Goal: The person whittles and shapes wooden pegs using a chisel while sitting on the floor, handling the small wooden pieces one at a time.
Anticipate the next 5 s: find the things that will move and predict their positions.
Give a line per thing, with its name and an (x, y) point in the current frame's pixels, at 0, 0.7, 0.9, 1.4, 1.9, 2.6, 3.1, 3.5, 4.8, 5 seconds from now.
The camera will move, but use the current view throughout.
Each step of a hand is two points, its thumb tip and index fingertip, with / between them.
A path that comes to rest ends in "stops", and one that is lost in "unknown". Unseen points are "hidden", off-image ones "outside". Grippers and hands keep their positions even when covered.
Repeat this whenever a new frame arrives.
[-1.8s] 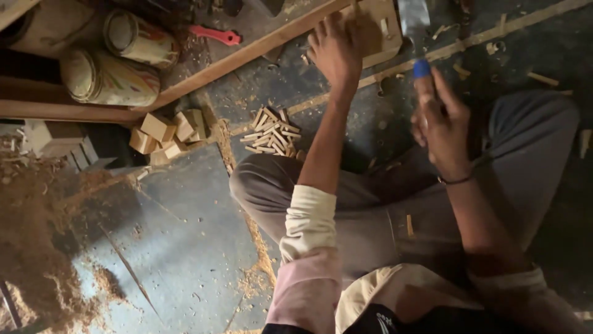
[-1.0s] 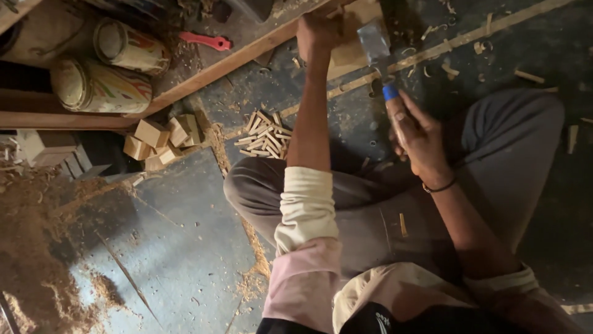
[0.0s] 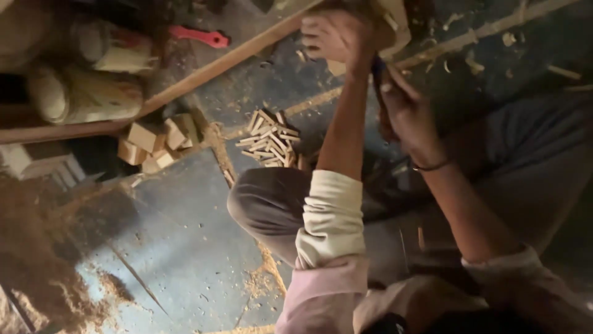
wide chisel with blue collar: (377, 66) (386, 95) (385, 92) (383, 92) (380, 77) (379, 66) (424, 83) (422, 87) (385, 92) (382, 86)
left hand: (345, 5)/(308, 15) (356, 27)/(317, 31) (362, 23)/(319, 28) (359, 16)/(312, 24) (347, 10)/(317, 17) (362, 23)/(323, 20) (364, 19)/(352, 10) (347, 2)/(339, 3) (343, 22)/(319, 32) (347, 22)/(318, 28)
right hand: (387, 85)/(382, 65) (391, 123)/(392, 95) (389, 118)/(390, 92) (389, 118)/(389, 90) (389, 98)/(383, 77) (388, 90)/(381, 67) (427, 114)/(435, 82) (420, 116)/(435, 88) (395, 118)/(395, 92) (390, 112)/(390, 84)

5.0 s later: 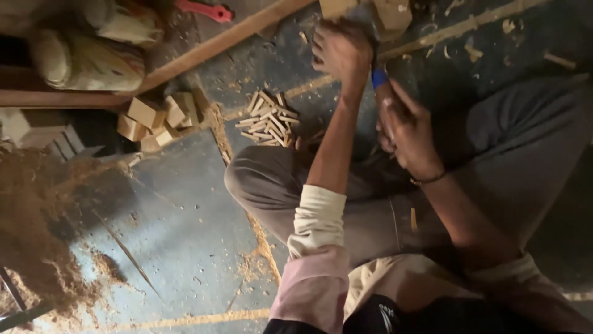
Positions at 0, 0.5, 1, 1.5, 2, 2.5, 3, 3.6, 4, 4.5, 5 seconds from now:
wide chisel with blue collar: (379, 78) (379, 67) (381, 91) (381, 88) (382, 82) (366, 45) (426, 57) (362, 61) (492, 11) (401, 79) (396, 77)
small wooden peg: hidden hidden hidden hidden hidden hidden hidden (296, 42) (317, 102) (401, 156) (434, 189)
left hand: (346, 19)/(318, 25) (357, 14)/(326, 20) (345, 31)/(322, 34) (343, 25)/(318, 27) (360, 27)/(320, 25) (345, 9)/(315, 15) (351, 1)/outside (295, 42)/(301, 30) (309, 104)/(310, 87) (382, 149)/(389, 138) (420, 189)/(413, 177)
right hand: (386, 102)/(386, 77) (385, 94)/(387, 67) (388, 116)/(389, 90) (389, 114)/(388, 88) (390, 107)/(389, 85) (374, 68)/(372, 45) (425, 92)/(436, 59) (370, 95)/(372, 69) (484, 37)/(485, 28) (408, 108)/(419, 77) (396, 120)/(417, 80)

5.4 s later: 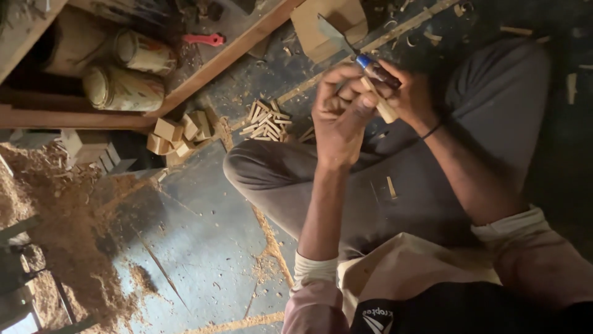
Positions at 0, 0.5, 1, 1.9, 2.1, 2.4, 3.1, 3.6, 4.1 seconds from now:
wide chisel with blue collar: (363, 61) (364, 61) (365, 57) (377, 50) (375, 51) (374, 53) (341, 58) stops
small wooden peg: (380, 100) (380, 86) (343, 21) (314, 4) (316, 1) hidden hidden hidden hidden
left hand: (369, 99)/(358, 77) (364, 86)/(375, 66) (341, 36)/(339, 30) (316, 12)/(309, 20) (316, 6)/(309, 18) (316, 6)/(305, 14) (312, 2)/(304, 15) (321, 27)/(304, 35) (319, 25)/(306, 36)
right hand: (373, 89)/(378, 60) (386, 82)/(381, 60) (376, 79)/(382, 56) (386, 73)/(390, 56) (385, 74)/(388, 57) (386, 72)/(385, 59) (350, 73)/(346, 55) (349, 78)/(346, 60) (350, 75)/(347, 64)

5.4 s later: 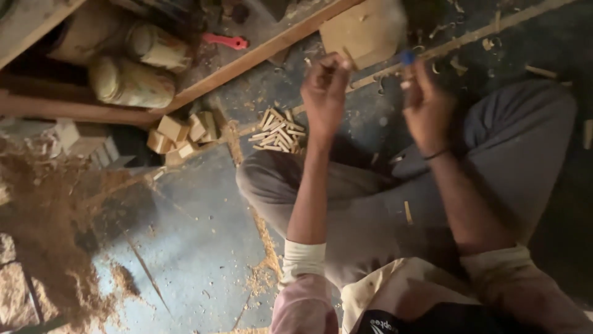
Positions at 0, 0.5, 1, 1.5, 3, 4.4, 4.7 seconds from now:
wide chisel with blue collar: (407, 58) (388, 73) (390, 75) (381, 84) (388, 88) (378, 89) (381, 84)
small wooden peg: (348, 59) (394, 80) (462, 70) (523, 59) hidden hidden hidden
left hand: (344, 65)/(346, 62) (385, 87)/(392, 79) (450, 69)/(460, 68) (514, 60)/(516, 62) (302, 110)/(300, 106) (341, 26)/(313, 20) (363, 42)/(325, 46)
right hand: (414, 85)/(418, 59) (397, 105)/(401, 80) (404, 99)/(399, 91) (396, 119)/(398, 103) (395, 110)/(401, 91) (389, 109)/(387, 91) (390, 105)/(389, 88)

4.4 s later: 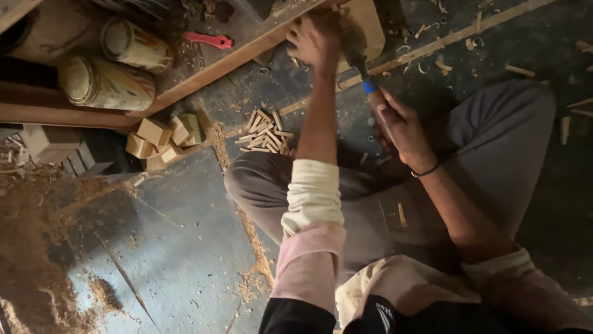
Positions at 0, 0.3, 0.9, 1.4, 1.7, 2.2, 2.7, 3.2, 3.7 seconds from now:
wide chisel with blue collar: (369, 86) (372, 82) (347, 52) (407, 69) (402, 80) (397, 79) stops
small wooden peg: (339, 11) hidden hidden hidden hidden outside (343, 2) (336, 5) (329, 8)
left hand: (330, 21)/(302, 15) (353, 38)/(314, 42) (323, 23)/(301, 31) (342, 30)/(332, 19) (353, 16)/(353, 3) (345, 9)/(341, 5) (322, 21)/(319, 18) (329, 17)/(336, 13) (331, 15)/(327, 20)
right hand: (380, 107)/(378, 89) (381, 103)/(379, 86) (355, 69)/(348, 61) (407, 94)/(415, 68) (404, 103)/(414, 82) (400, 105)/(410, 83) stops

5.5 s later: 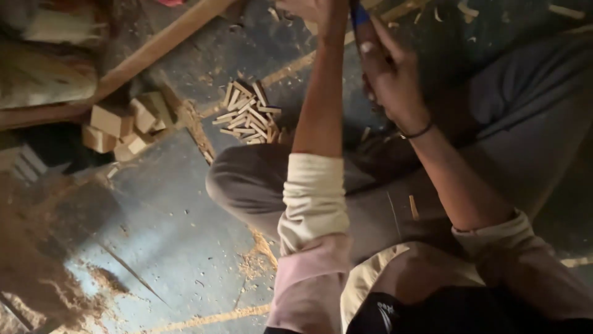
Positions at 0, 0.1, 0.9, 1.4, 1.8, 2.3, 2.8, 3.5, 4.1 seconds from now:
wide chisel with blue collar: (359, 17) (390, 14) (388, 73) (369, 68) (365, 53) (397, 37) (409, 60) (374, 77) (368, 75)
right hand: (369, 48)/(371, 12) (393, 53)/(403, 13) (398, 106)/(400, 73) (381, 96)/(379, 67) (373, 76)/(372, 46) (400, 75)/(410, 37) (414, 93)/(417, 60) (382, 106)/(381, 75) (376, 105)/(378, 72)

